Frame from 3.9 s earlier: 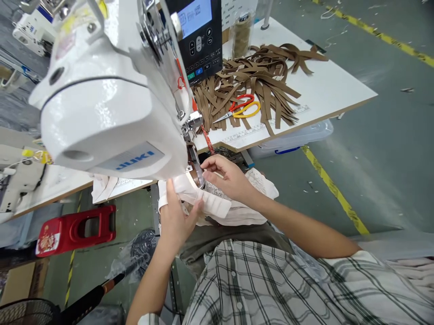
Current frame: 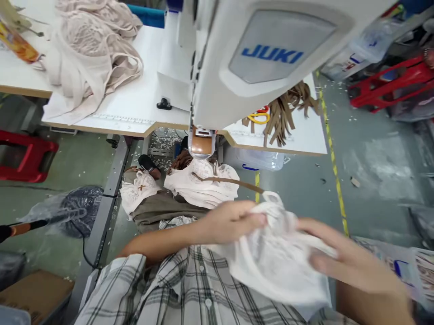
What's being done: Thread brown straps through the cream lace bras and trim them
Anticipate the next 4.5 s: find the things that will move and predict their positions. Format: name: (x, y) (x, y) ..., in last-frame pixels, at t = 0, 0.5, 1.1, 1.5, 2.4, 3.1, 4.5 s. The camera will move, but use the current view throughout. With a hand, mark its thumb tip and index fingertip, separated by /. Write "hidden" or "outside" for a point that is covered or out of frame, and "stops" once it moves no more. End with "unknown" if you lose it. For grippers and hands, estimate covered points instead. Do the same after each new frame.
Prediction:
cream lace bra with brown straps: (275, 253) (226, 222) (223, 204) (224, 190) (223, 189) (222, 186) (221, 183)
left hand: (265, 221)/(255, 229) (238, 220)/(231, 223) (192, 197)/(189, 203) (184, 170)/(180, 164) (219, 188)/(212, 192) (206, 188)/(208, 191) (211, 179)/(207, 183)

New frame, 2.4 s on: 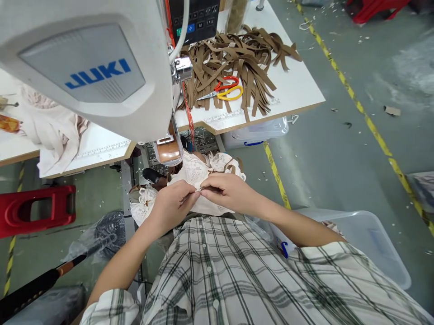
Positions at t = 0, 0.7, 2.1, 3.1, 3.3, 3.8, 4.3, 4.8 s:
cream lace bra with brown straps: (203, 191) (201, 190) (195, 189) (203, 191) (203, 191) (203, 192) (194, 182) (189, 181)
left hand: (197, 193)/(194, 199) (184, 198)/(189, 200) (183, 188)/(184, 192) (185, 186)/(187, 185) (186, 184)/(190, 178) (184, 183)/(182, 186) (160, 169)/(168, 162) (158, 169)/(166, 156)
right hand: (203, 192)/(203, 195) (196, 207)/(193, 214) (191, 196)/(187, 202) (194, 184)/(193, 189) (193, 185)/(192, 189) (192, 182)/(192, 187) (173, 152)/(181, 155) (173, 156)/(168, 150)

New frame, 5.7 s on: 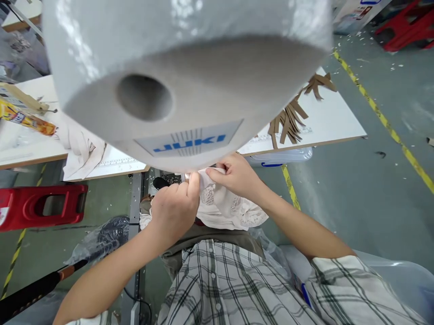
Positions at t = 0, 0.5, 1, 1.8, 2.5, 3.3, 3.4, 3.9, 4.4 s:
cream lace bra with brown straps: (224, 204) (228, 201) (230, 200) (224, 203) (193, 233) (204, 221) (204, 220) (218, 221) (221, 226)
red and yellow scissors: (255, 125) (255, 125) (255, 125) (255, 125) (255, 125) (255, 125) (255, 125) (255, 125) (254, 134)
left hand: (191, 189)/(194, 174) (192, 187)/(194, 175) (194, 184)/(195, 174) (188, 187)/(188, 175) (152, 221)/(159, 220) (176, 212)/(183, 216) (177, 213)/(183, 217) (186, 207)/(188, 215) (189, 211)/(192, 219)
right hand: (209, 169)/(199, 164) (210, 166)/(205, 170) (212, 166)/(209, 169) unknown

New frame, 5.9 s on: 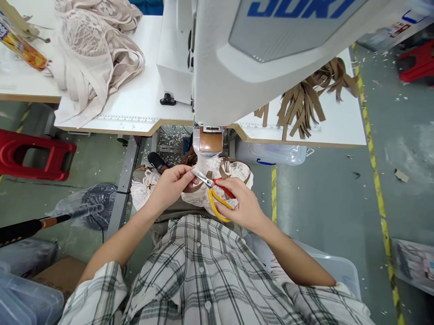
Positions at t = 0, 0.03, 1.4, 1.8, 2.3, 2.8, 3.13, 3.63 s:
cream lace bra with brown straps: (212, 191) (212, 191) (231, 189) (239, 194) (238, 190) (234, 176) (231, 170) (231, 167)
red and yellow scissors: (217, 191) (217, 191) (281, 68) (281, 87) stops
left hand: (197, 171)/(197, 179) (197, 171)/(198, 179) (196, 171)/(189, 177) (226, 170)/(216, 183) (228, 170)/(222, 182) (212, 154)/(211, 151) (208, 147)/(208, 140) (204, 142)/(204, 138)
right hand: (216, 201)/(213, 183) (215, 201)/(213, 182) (283, 69)/(286, 65) (235, 198)/(213, 175) (247, 169)/(219, 152) (227, 133)/(229, 137) (221, 118)/(221, 118) (216, 111)/(223, 117)

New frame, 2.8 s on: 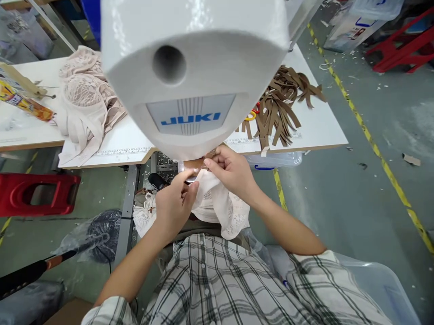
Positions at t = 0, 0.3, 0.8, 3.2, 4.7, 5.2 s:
cream lace bra with brown straps: (218, 200) (216, 194) (216, 191) (203, 198) (209, 213) (211, 216)
left hand: (196, 182)/(196, 178) (192, 176)/(193, 168) (188, 171)/(189, 166) (177, 173)/(182, 169) (174, 211)/(177, 226) (157, 213)/(156, 216)
right hand: (206, 161)/(209, 164) (200, 148)/(200, 148) (195, 143)/(202, 146) (197, 151)/(194, 149) (239, 209)/(246, 191) (266, 205)/(261, 208)

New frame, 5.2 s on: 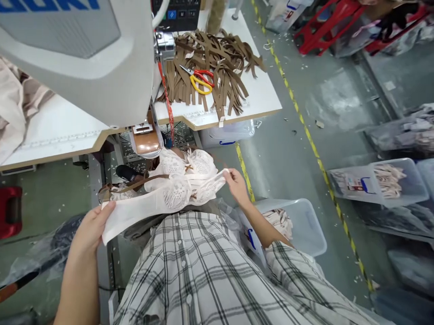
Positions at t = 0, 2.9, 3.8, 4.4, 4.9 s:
cream lace bra with brown straps: (180, 192) (141, 221) (153, 191) (157, 188) (161, 186)
left hand: (120, 202)/(122, 207) (142, 213)/(148, 221) (151, 187)/(154, 179) (162, 191)/(162, 184) (164, 192)/(164, 193)
right hand: (226, 172)/(223, 176) (145, 223)/(146, 205) (161, 192)/(153, 192) (165, 188)/(165, 191) (169, 191)/(171, 195)

